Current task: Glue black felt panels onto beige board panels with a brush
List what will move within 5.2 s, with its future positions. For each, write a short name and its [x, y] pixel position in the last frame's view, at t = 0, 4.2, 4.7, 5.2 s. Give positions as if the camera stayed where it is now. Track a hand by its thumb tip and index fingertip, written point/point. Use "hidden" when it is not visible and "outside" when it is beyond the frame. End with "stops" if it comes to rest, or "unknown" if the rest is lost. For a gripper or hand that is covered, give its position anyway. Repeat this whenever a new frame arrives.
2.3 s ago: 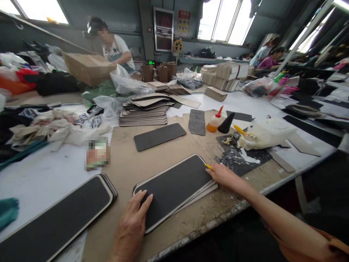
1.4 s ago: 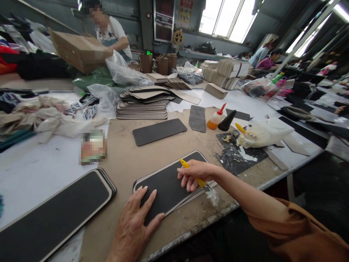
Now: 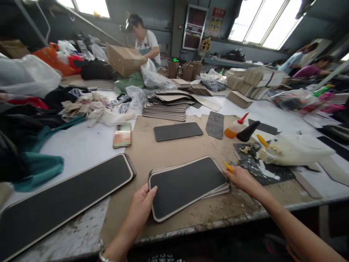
yellow-handled glue brush: [230, 169] [271, 143] [241, 157] [198, 178]
beige board faced with black felt: [188, 186] hidden [73, 193] [73, 193]
right hand: [225, 170]/[227, 178] [271, 153]/[266, 154] unknown

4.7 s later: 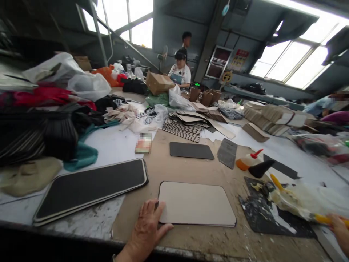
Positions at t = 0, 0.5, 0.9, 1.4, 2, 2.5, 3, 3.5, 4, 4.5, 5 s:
yellow-handled glue brush: [249, 192] [205, 200] [211, 199] [192, 193] [247, 203] [197, 223] [184, 227] [252, 228] [182, 204] [246, 218] [227, 217]
left hand: [167, 221]/[165, 203] [160, 224]/[165, 215] [161, 224]/[165, 215] [162, 224]/[165, 214] [163, 224]/[165, 213] [162, 225]/[164, 215] stops

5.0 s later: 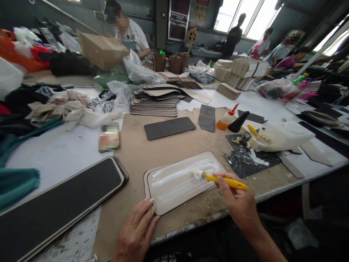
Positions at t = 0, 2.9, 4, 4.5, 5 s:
yellow-handled glue brush: [219, 180] [189, 171] [242, 191] [230, 167] [223, 165]
black felt panel: hidden [162, 162] [183, 196] [188, 181] [187, 179]
left hand: [153, 218]/[156, 208] [136, 164]/[151, 164] unknown
right hand: [220, 178]/[216, 176] [174, 172]/[174, 176] [227, 189]/[228, 196] [220, 169]/[221, 172] [216, 166]/[218, 168]

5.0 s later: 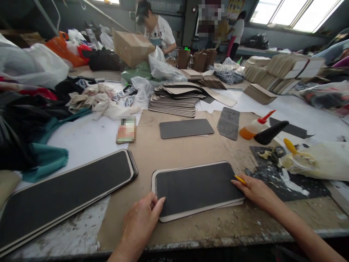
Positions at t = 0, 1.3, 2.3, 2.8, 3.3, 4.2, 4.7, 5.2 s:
yellow-handled glue brush: [242, 181] [238, 178] [240, 178] [245, 176] [258, 187] [281, 232] outside outside
black felt panel: [197, 188] [194, 191] [199, 189] [196, 191] [197, 192] [205, 216] [194, 223] [186, 220]
beige board panel: [196, 191] [196, 191] [196, 191] [196, 191] [199, 196] [204, 221] [195, 231] [189, 227]
left hand: [160, 199]/[155, 211] [162, 199]/[156, 212] [162, 201]/[160, 195] [169, 221]/[166, 198] [169, 221]/[166, 197] [137, 231]/[140, 218] [149, 214]/[146, 219] unknown
right hand: [234, 181]/[235, 184] [233, 179]/[232, 181] [233, 178]/[231, 181] [236, 178]/[241, 181] [239, 178]/[245, 184] [252, 223]/[264, 233] [243, 233]/[257, 247] [243, 232]/[253, 246]

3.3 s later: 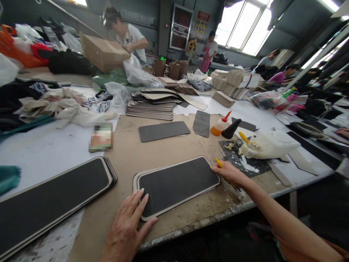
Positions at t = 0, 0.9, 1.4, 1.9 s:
yellow-handled glue brush: [225, 172] [241, 202] [238, 229] [235, 230]
black felt panel: [178, 186] [187, 206] [176, 213] [169, 214]
beige board panel: [178, 187] [185, 209] [175, 216] [171, 216]
left hand: [153, 217]/[148, 196] [119, 232]/[122, 223] [131, 215]/[129, 222] unknown
right hand: [212, 167]/[216, 172] [222, 200]/[231, 207] [216, 210]/[227, 219] [216, 210]/[224, 219]

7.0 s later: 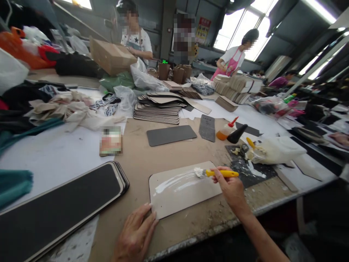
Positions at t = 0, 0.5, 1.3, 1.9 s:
yellow-handled glue brush: [217, 173] [188, 211] [172, 201] [201, 206]
right hand: [215, 168]/[214, 170] [186, 211]/[180, 205] [171, 200]/[166, 199] [201, 208]/[196, 203]

